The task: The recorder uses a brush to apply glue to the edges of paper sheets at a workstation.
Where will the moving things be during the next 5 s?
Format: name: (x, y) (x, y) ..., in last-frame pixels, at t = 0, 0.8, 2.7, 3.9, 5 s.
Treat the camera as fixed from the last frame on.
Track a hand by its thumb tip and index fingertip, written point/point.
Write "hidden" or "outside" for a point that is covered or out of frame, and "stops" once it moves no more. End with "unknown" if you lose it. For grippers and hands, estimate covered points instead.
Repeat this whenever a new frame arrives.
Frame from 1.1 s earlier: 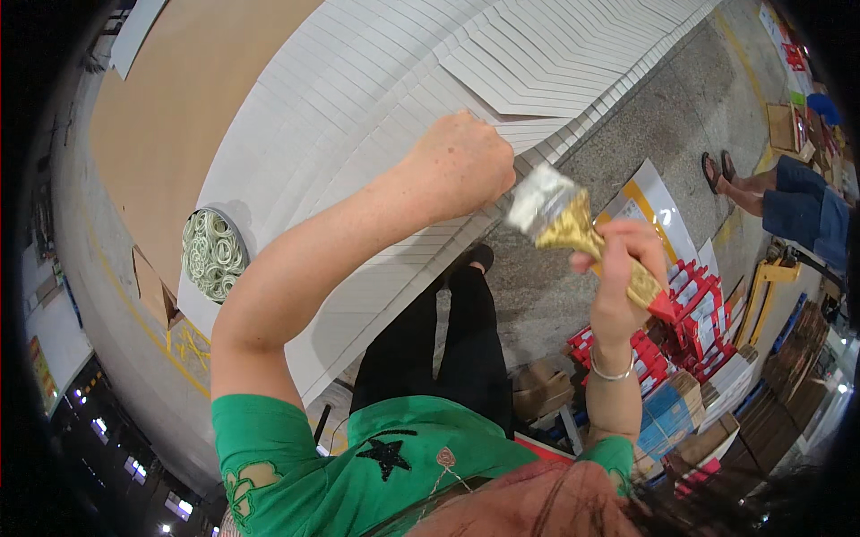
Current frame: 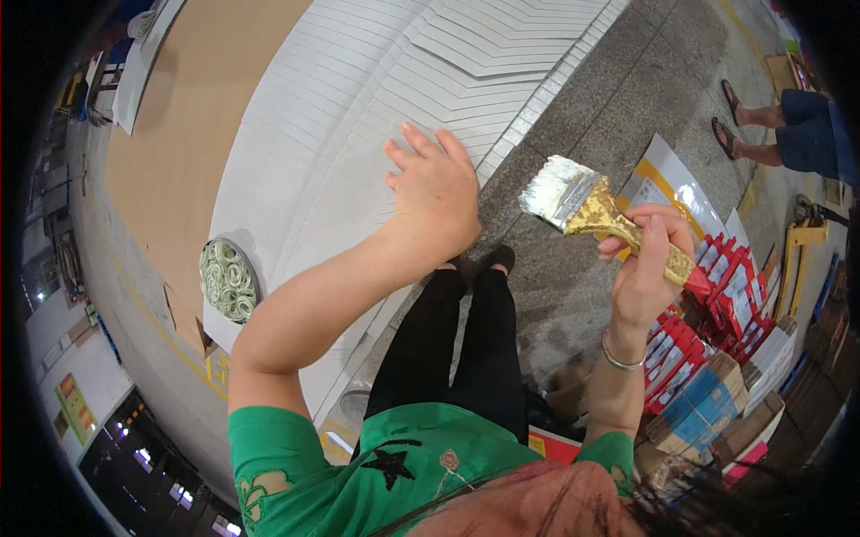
glue brush with yellow handle and red tip: (605, 219) (579, 179) (793, 93) hidden hidden
left hand: (454, 205)/(432, 133) (441, 196)/(430, 128) (509, 32)/(473, 34) unknown
right hand: (656, 218)/(640, 223) (600, 172)/(599, 182) (800, 100)/(796, 96) unknown

